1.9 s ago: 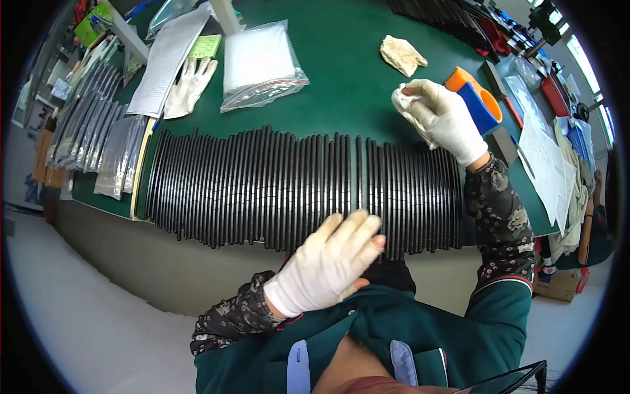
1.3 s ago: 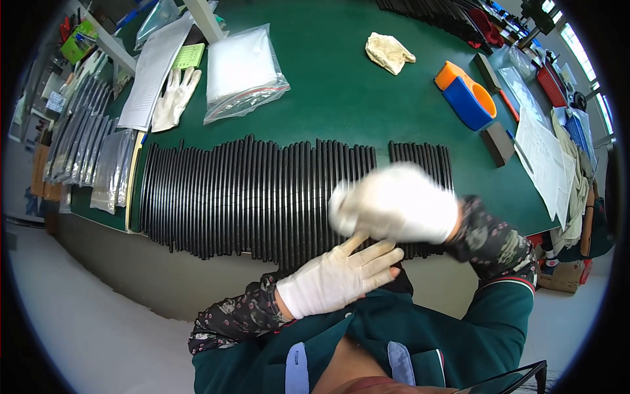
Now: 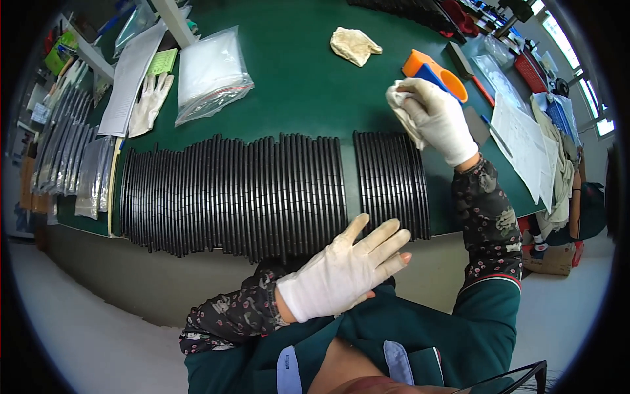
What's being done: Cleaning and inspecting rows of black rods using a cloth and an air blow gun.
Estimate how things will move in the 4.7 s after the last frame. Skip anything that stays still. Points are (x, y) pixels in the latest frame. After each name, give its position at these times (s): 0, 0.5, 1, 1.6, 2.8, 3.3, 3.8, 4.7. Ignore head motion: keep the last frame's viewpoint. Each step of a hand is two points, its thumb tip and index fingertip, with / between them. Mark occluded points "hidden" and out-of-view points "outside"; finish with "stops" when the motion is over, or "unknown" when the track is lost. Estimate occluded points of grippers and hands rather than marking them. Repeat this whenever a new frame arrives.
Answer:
white wiping cloth: (401, 106) (433, 153) (362, 212) (339, 135) (426, 140) (371, 198) (354, 215) (376, 230)
row of black rods: (276, 195) (284, 192) (273, 195) (273, 200) (291, 199) stops
left hand: (369, 295)/(402, 256) (356, 285)/(380, 238) (386, 288)/(418, 247) (385, 286)/(422, 246) (375, 157)/(398, 131) (383, 157)/(403, 136) (392, 157)/(412, 135) (393, 158)/(412, 134)
right hand: (401, 101)/(399, 89) (436, 143)/(435, 133) (373, 213)/(370, 205) (344, 159)/(344, 151) (427, 145)/(425, 129) (386, 235)/(381, 234) (369, 234)/(364, 231) (394, 243)/(386, 242)

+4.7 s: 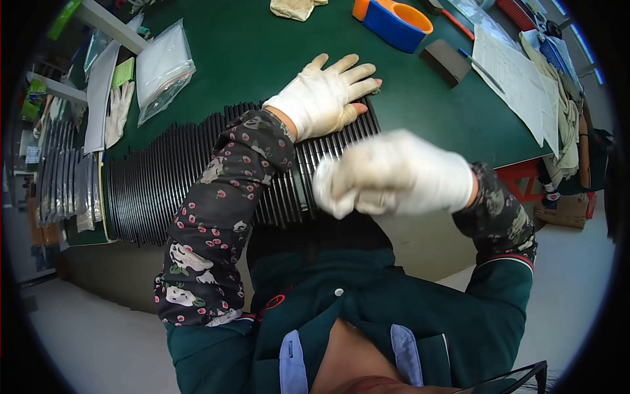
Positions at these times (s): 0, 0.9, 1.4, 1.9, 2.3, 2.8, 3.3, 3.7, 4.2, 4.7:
white wiping cloth: (328, 187) (395, 200) (340, 182) (360, 228) (277, 121) (254, 161) (371, 73) (392, 91) (301, 121) (275, 242)
row of black rods: (251, 172) (259, 169) (256, 168) (248, 178) (241, 175) (236, 176) (233, 164) (236, 166) (251, 169) (254, 168)
left hand: (357, 108)/(375, 79) (365, 103)/(380, 77) (375, 104)/(390, 76) (345, 89)/(359, 35) (288, 115)/(296, 77) (298, 110)/(305, 76) (323, 226)/(330, 154) (329, 244)/(347, 184) (294, 117)/(311, 81) (317, 110)/(330, 77)
right hand: (355, 200)/(340, 200) (413, 212)/(401, 212) (367, 221)/(353, 220) (386, 241)/(373, 241) (291, 148)/(283, 140) (271, 176)/(255, 170) (369, 75)/(360, 48) (394, 92)/(387, 66) (312, 143)/(301, 132) (293, 237)/(284, 242)

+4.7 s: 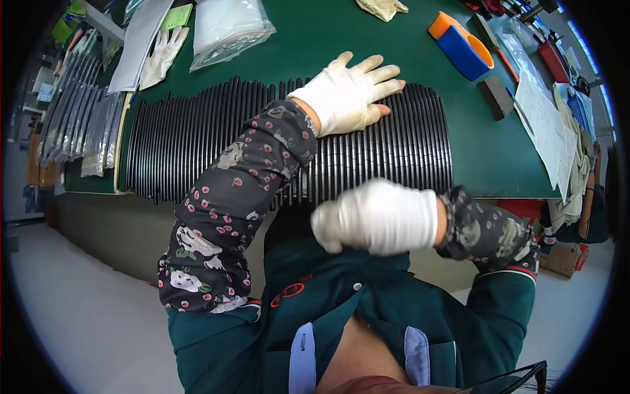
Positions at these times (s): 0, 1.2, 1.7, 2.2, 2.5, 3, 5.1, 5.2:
white wiping cloth: (324, 227) (261, 195) (267, 220) (253, 116) (250, 241) (236, 188) (252, 149) (255, 116)
row of black rods: (300, 148) (282, 145) (282, 143) (278, 143) (278, 144) hidden (276, 139) (280, 149)
left hand: (378, 107)/(397, 80) (318, 106)/(338, 72) (326, 105)/(342, 70) (273, 102)/(285, 59) (282, 98)/(293, 64) unknown
right hand: (344, 225)/(335, 228) (294, 224)/(282, 225) (289, 220)/(278, 224) (263, 143)/(252, 136) (268, 245)/(259, 250) (249, 204)/(241, 201) (268, 124)/(261, 119) (270, 131)/(263, 126)

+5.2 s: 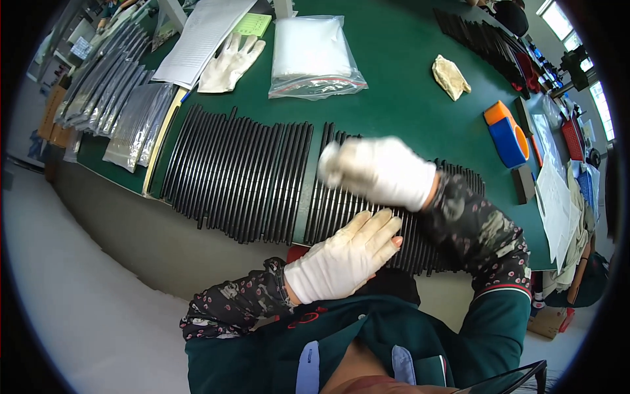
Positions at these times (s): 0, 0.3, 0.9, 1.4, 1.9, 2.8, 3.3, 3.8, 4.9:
white wiping cloth: (330, 164) (361, 137) (314, 144) (513, 206) (511, 212) stops
orange air blow gun: hidden hidden hidden hidden hidden hidden (490, 288) (463, 322) (502, 283)
row of black rods: (323, 192) (327, 185) (319, 173) (319, 173) (319, 173) (319, 173) (319, 173) (319, 173) (345, 191)
left hand: (373, 273)/(394, 239) (372, 293)/(400, 254) (230, 259)/(219, 219) (292, 269)/(290, 219) (337, 270)/(347, 226) (356, 260)/(359, 218) (402, 295)/(409, 257) (451, 321)/(465, 304) (456, 182)/(473, 180)
right hand: (342, 184)/(340, 179) (368, 143)/(362, 131) (324, 160)/(317, 158) (511, 217)/(524, 201) (461, 235)/(462, 227) (472, 237)/(470, 227) (499, 291)/(493, 284) (443, 329)/(453, 316) (495, 306)/(498, 300)

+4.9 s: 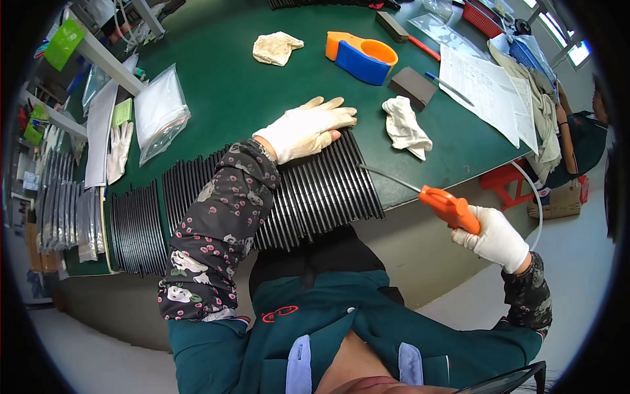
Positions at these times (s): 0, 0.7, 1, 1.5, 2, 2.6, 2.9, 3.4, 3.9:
orange air blow gun: (448, 208) (442, 220) (433, 224) (458, 232) (470, 262) (458, 258) (446, 252) (443, 241) (426, 231)
left hand: (332, 135)/(352, 121) (336, 134)/(352, 120) (336, 134)/(354, 119) (342, 138)/(354, 118) (357, 137)/(369, 114) (359, 139)/(370, 115) (361, 139)/(370, 114) (300, 141)/(312, 102) (298, 154)/(306, 121)
right hand: (451, 237)/(456, 228) (446, 246)/(450, 235) (438, 258)/(441, 245) (456, 264)/(460, 252) (470, 284)/(472, 272) (460, 283)/(463, 272) (449, 278)/(453, 265) (448, 269)/(449, 254) (433, 261)/(438, 248)

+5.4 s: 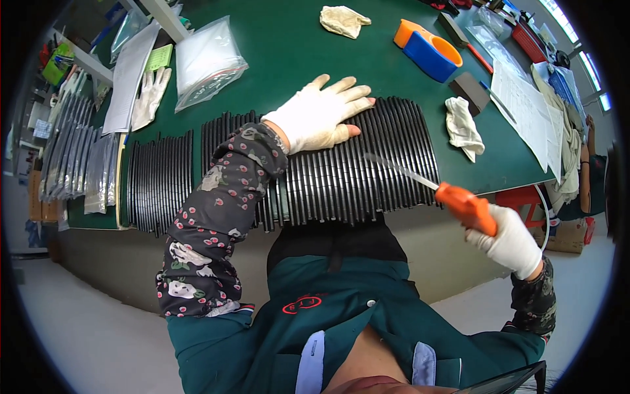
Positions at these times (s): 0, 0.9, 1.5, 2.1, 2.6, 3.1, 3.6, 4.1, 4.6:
orange air blow gun: (466, 207) (461, 224) (464, 229) (470, 246) (425, 230) (408, 220) (418, 216) (409, 215) (376, 201)
row of black rods: (290, 172) (291, 170) (292, 169) (289, 168) (262, 173) (263, 175) (265, 177) (265, 175) (260, 173)
right hand: (467, 238)/(467, 220) (461, 251)/(467, 241) (465, 256)/(470, 244) (470, 272)/(473, 263) (434, 259)/(436, 243) (417, 245)/(421, 230) (426, 249)/(432, 235) (418, 244)/(422, 227) (388, 231)/(392, 212)

